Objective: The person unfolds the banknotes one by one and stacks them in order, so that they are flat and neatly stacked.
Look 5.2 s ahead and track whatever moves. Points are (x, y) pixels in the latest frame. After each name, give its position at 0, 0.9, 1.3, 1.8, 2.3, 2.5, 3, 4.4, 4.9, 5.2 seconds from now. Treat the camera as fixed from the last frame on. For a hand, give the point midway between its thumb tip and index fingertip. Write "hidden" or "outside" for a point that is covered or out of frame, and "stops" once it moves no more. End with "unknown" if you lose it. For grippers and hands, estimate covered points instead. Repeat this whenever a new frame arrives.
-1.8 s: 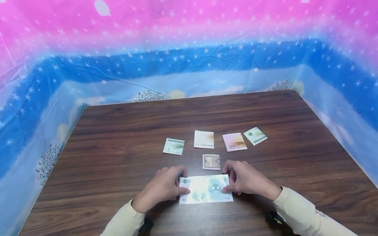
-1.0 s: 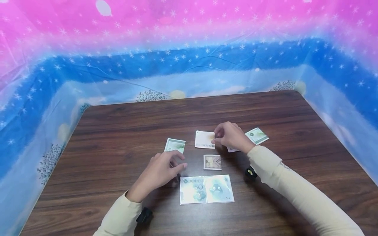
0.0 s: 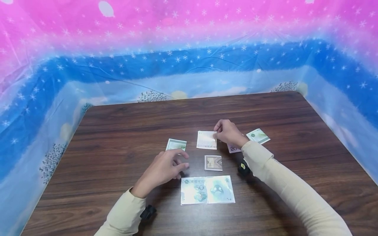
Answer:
pale pink 20 banknote: (207, 140) (201, 130) (204, 136) (206, 141) (206, 141) (206, 140) (205, 142) (202, 144) (203, 148) (204, 152)
left hand: (185, 160) (196, 141) (193, 139) (191, 137) (191, 138) (190, 140) (192, 142) (194, 139) (184, 143) (183, 147)
right hand: (210, 133) (208, 131) (207, 133) (207, 136) (208, 138) (209, 138) (207, 139) (201, 142) (214, 142) (217, 146)

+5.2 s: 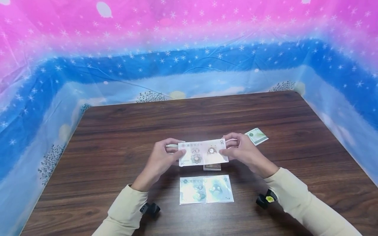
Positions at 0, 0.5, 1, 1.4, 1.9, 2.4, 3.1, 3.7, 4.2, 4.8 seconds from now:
pale pink 20 banknote: (203, 152) (206, 179) (206, 189) stops
pale pink 20 banknote: (237, 140) (237, 140) (237, 140) (237, 140) (234, 143) (232, 147) (231, 145) (211, 150) (205, 148) (204, 145)
left hand: (181, 147) (185, 173) (185, 180) (184, 173) (183, 165) (182, 165) (185, 157) (194, 149) (195, 144) (198, 143)
right hand: (216, 146) (218, 170) (218, 179) (222, 168) (235, 141) (231, 143) (232, 137) (214, 142) (203, 147) (199, 147)

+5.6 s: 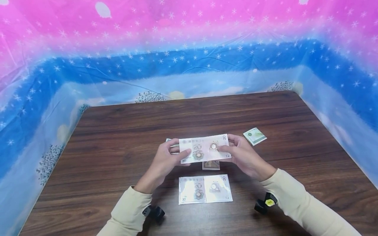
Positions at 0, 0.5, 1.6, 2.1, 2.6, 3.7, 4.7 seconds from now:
pale pink 20 banknote: (205, 149) (202, 165) (206, 186) (205, 190) stops
green 2 banknote: (168, 140) (168, 140) (168, 140) (176, 145) (182, 145) (193, 145) (199, 141)
left hand: (186, 146) (184, 161) (185, 178) (169, 152) (177, 152) (188, 151) (187, 140)
right hand: (212, 143) (216, 156) (217, 177) (210, 157) (196, 147) (196, 139) (200, 143)

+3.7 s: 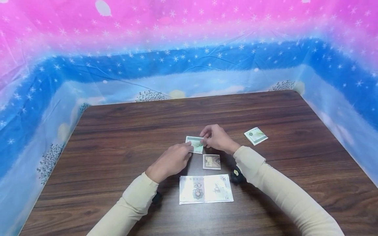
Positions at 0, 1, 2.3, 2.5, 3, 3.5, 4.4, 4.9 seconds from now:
green 2 banknote: (194, 145) (199, 141) (201, 143) (202, 142) (200, 140) (202, 144) (204, 181) (205, 188)
left hand: (189, 151) (188, 140) (192, 143) (196, 141) (200, 141) (191, 141) (188, 174) (187, 180)
right hand: (197, 139) (201, 142) (201, 139) (200, 138) (198, 138) (203, 138) (214, 172) (215, 179)

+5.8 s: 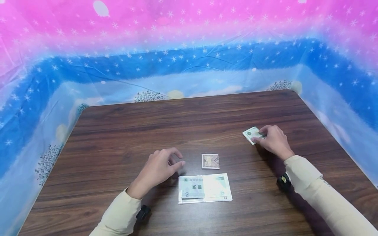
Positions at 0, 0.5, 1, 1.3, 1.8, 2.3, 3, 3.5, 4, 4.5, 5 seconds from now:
green 2 banknote: (253, 135) (251, 137) (239, 138) (228, 138) (210, 141) (201, 145) (200, 143) (201, 146) (204, 150) (205, 177) (205, 187)
left hand: (181, 159) (181, 160) (182, 157) (187, 153) (191, 144) (191, 143) (195, 140) (190, 142) (185, 149) (186, 170) (186, 180)
right hand: (249, 135) (247, 136) (240, 135) (229, 136) (213, 139) (205, 144) (196, 147) (205, 146) (213, 148) (216, 169) (215, 180)

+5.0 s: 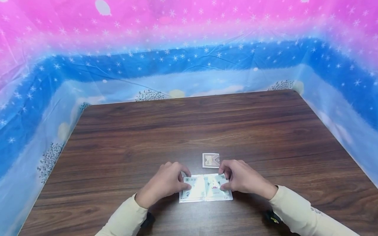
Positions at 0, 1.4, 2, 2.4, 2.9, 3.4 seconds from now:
small brown banknote: (211, 161) (212, 158) (205, 151) (204, 146) (202, 144) (203, 150)
left hand: (187, 180) (190, 155) (193, 146) (195, 142) (198, 143) (194, 145)
right hand: (216, 179) (213, 151) (208, 144) (201, 144) (196, 147) (202, 148)

